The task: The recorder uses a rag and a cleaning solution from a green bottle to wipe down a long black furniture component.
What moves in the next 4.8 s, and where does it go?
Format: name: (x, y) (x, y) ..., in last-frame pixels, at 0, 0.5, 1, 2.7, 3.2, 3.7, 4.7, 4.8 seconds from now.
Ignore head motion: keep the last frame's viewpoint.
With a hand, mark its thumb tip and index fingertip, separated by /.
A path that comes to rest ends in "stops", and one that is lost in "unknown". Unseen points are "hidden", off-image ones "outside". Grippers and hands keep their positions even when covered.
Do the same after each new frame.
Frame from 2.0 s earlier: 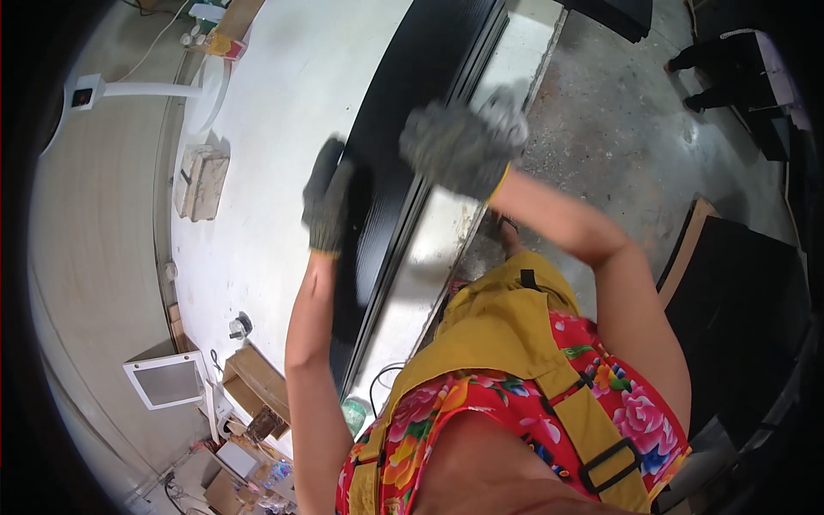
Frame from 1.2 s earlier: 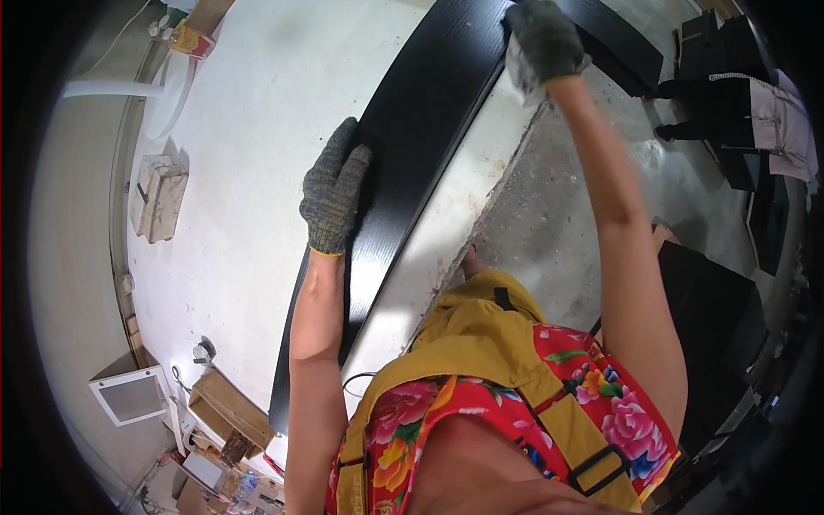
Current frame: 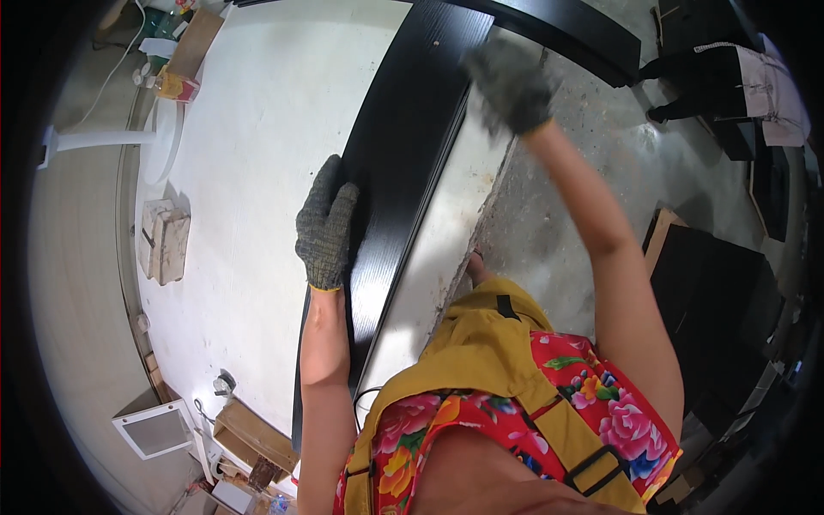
long black wood-grain panel: (397, 148) (397, 148) (397, 148) (397, 148) (397, 148) (397, 148) (353, 284) (352, 283)
grey-white rag: (489, 109) (528, 67) (450, 101) (486, 21) (439, 47) (482, 74) (473, 13) (484, 25)
left hand: (353, 187)/(333, 161) (356, 187)/(337, 161) (357, 181)/(339, 157) (361, 177)/(331, 149) (293, 178)/(298, 156) (265, 190)/(271, 163) (306, 439)/(295, 436) (303, 438)/(295, 435)
right hand: (466, 75)/(470, 62) (511, 12)/(514, 11) (415, 72)/(428, 42) (483, 3)/outside (428, 29)/(431, 6) (473, 40)/(457, 28) (449, 1)/outside (462, 10)/outside

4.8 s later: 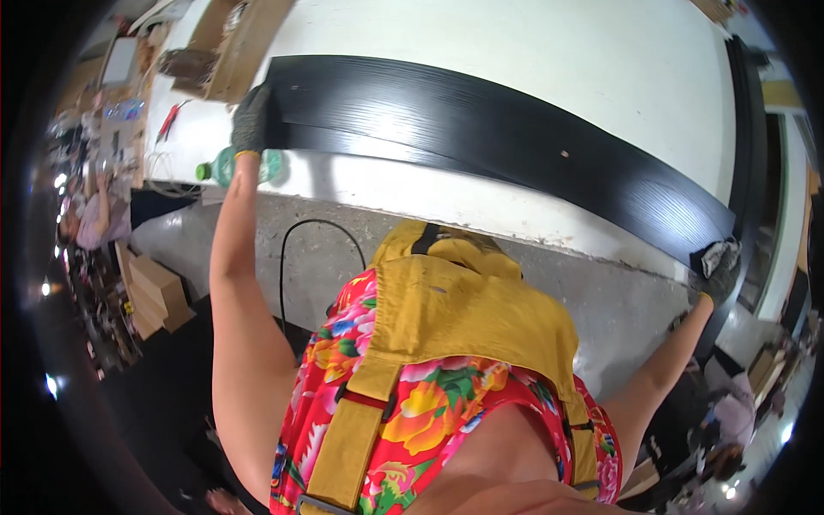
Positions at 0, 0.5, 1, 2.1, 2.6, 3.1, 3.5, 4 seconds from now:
long black wood-grain panel: (509, 134) (515, 142) (526, 146) (507, 143) (516, 124) stops
grey-white rag: (717, 257) (707, 280) (703, 272) (691, 241) (691, 218) (662, 237) (620, 265) (658, 279)
green plastic bottle: (229, 167) (229, 167) (229, 167) (229, 167) (229, 167) (259, 180) (455, 242) (599, 292)
left hand: (266, 98)/(265, 86) (281, 41)/(280, 41) (274, 38)/(272, 35) (261, 64)/(250, 55) (224, 173)/(195, 172) (215, 169)/(218, 156) (353, 191)/(371, 145) (641, 290)/(638, 276)
right hand: (730, 247)/(734, 246) (721, 271)/(723, 272) (721, 269)/(722, 271) (716, 224)/(728, 214) (703, 205)/(713, 194) (681, 223)/(690, 211) (647, 245)/(643, 218) (666, 267)/(671, 241)

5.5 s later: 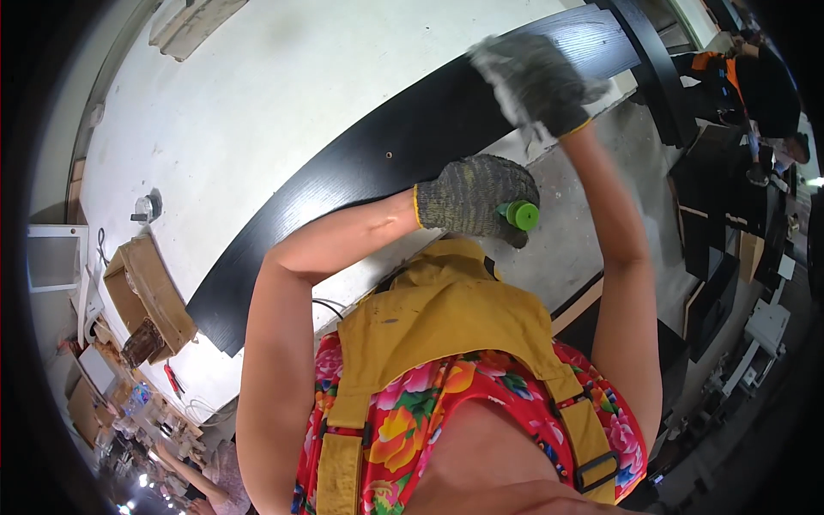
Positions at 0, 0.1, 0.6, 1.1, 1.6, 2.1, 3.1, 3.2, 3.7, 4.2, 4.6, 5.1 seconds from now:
grey-white rag: (505, 88) (493, 89) (482, 89) (567, 49) (519, 65) (597, 64) (608, 67) (589, 50) (578, 41) (455, 108) (599, 66) (635, 103)
green plastic bottle: (515, 215) (515, 217) (509, 229) (494, 227) (487, 229) (490, 221) (487, 221) (486, 222) (484, 221) (489, 235) (476, 236) (489, 214)
left hand: (506, 241)/(522, 209) (509, 241)/(527, 208) (511, 249)/(522, 216) (508, 238)/(521, 205) (505, 238)/(518, 201) (511, 229)/(522, 195) (510, 229)/(518, 196) (511, 227)/(519, 194) (508, 229)/(518, 192) (504, 241)/(520, 208) (499, 238)/(517, 209) (507, 228)/(519, 195)
right hand: (466, 94)/(455, 64) (474, 88)/(459, 62) (478, 97)/(465, 72) (569, 39)/(572, 30) (520, 73)/(507, 51) (601, 48)/(599, 35) (608, 52)/(611, 40) (592, 31)/(589, 17) (578, 36)/(573, 10) (455, 112)/(426, 94) (606, 51)/(597, 32) (644, 90)/(642, 74)

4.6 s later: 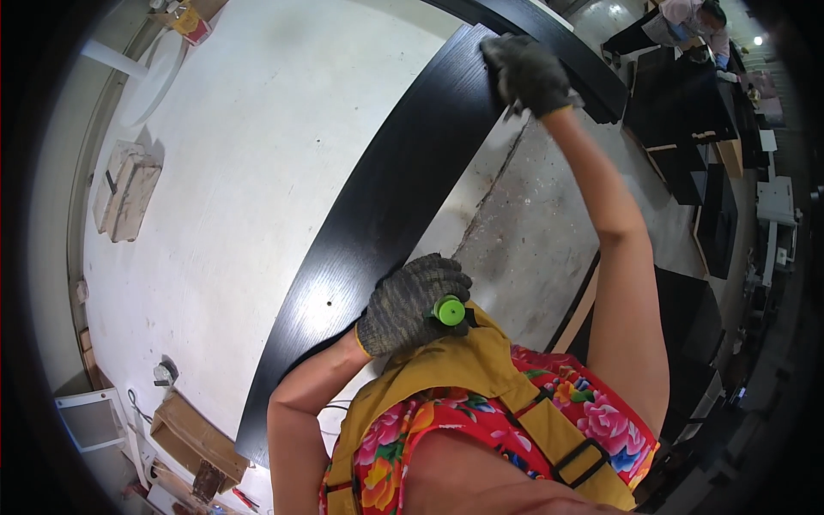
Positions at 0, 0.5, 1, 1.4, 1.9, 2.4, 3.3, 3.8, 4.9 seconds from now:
grey-white rag: (505, 84) (557, 104) (544, 83) (500, 74) (499, 81) (509, 135) (494, 158) (503, 275) (470, 267)
green plastic bottle: (448, 312) (449, 293) (447, 295) (448, 299) (448, 299) (447, 298) (442, 296) (450, 311) (457, 350)
left hand: (459, 325)/(465, 296) (462, 315)/(463, 280) (462, 314)/(461, 281) (463, 318)/(463, 282) (463, 318)/(463, 283) (465, 319)/(463, 284) (459, 313)/(459, 281) (473, 324)/(470, 289) (450, 307)/(463, 281)
right hand: (505, 64)/(488, 47) (560, 85)/(552, 68) (547, 54)/(554, 46) (508, 62)/(497, 43) (498, 66)/(495, 52) (494, 126)/(487, 78) (484, 148)/(476, 129) (504, 245)/(486, 223) (449, 261)/(428, 249)

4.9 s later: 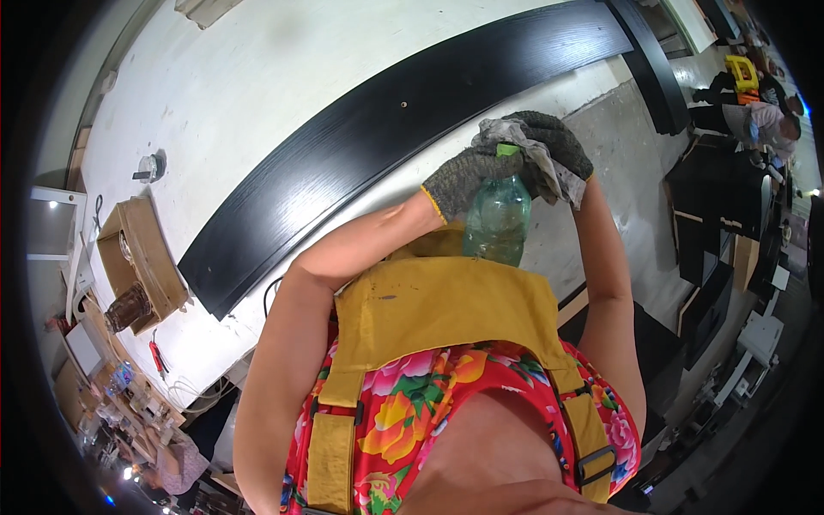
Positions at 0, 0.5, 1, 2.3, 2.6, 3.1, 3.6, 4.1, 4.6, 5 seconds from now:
grey-white rag: (534, 152) (543, 161) (524, 87) (617, 49) (502, 18) (416, 18) (368, 55) (392, 101) (300, 99) (291, 105)
green plastic bottle: (498, 212) (513, 220) (478, 195) (447, 214) (435, 174) (254, 286) (214, 282) (209, 266) stops
left hand: (517, 158)/(533, 148) (523, 163)/(533, 156) (491, 218)/(494, 186) (475, 241)/(465, 196) (471, 197)/(415, 169) (225, 295)/(209, 298) (187, 286)/(177, 291) (235, 237)/(220, 212) (255, 178)/(231, 170) (265, 176)/(230, 175)
right hand: (519, 136)/(504, 120) (525, 147)/(510, 135) (511, 81)/(502, 63) (615, 46)/(612, 37) (515, 29)/(487, 18) (393, 117)/(360, 118) (362, 144)/(328, 161) (453, 111)/(393, 115) (260, 104)/(236, 112) (254, 107)/(226, 124)

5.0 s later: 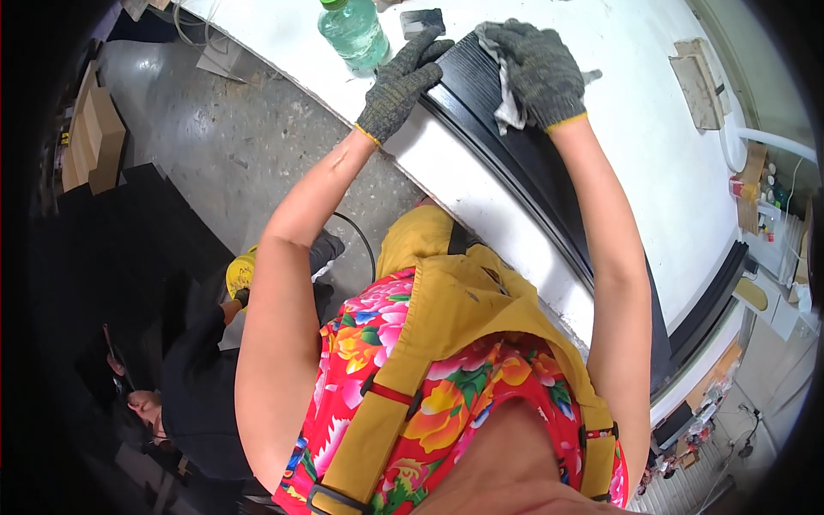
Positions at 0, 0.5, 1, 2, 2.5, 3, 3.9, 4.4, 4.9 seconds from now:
long black wood-grain panel: (551, 174) (551, 174) (551, 174) (551, 174) (551, 174) (551, 174) (551, 174) (551, 174) (600, 264)
grey-white rag: (507, 90) (542, 86) (514, 122) (595, 258) (577, 266) (560, 205) (622, 294) (621, 393) (641, 379)
left hand: (439, 72)/(436, 35) (433, 41)/(446, 25) (493, 37)/(497, 35) (568, 132)/(578, 122) (570, 133)/(580, 126) (573, 123)/(578, 124) (594, 160)/(601, 150) (561, 87)/(566, 58) (454, 10)/(418, 4)
right hand: (505, 57)/(488, 32) (465, 93)/(443, 64) (523, 101)/(512, 73) (547, 223)/(552, 199) (531, 218)/(541, 196) (496, 162)/(500, 145) (598, 293)/(631, 284) (637, 404)/(641, 398) (653, 376)/(658, 372)

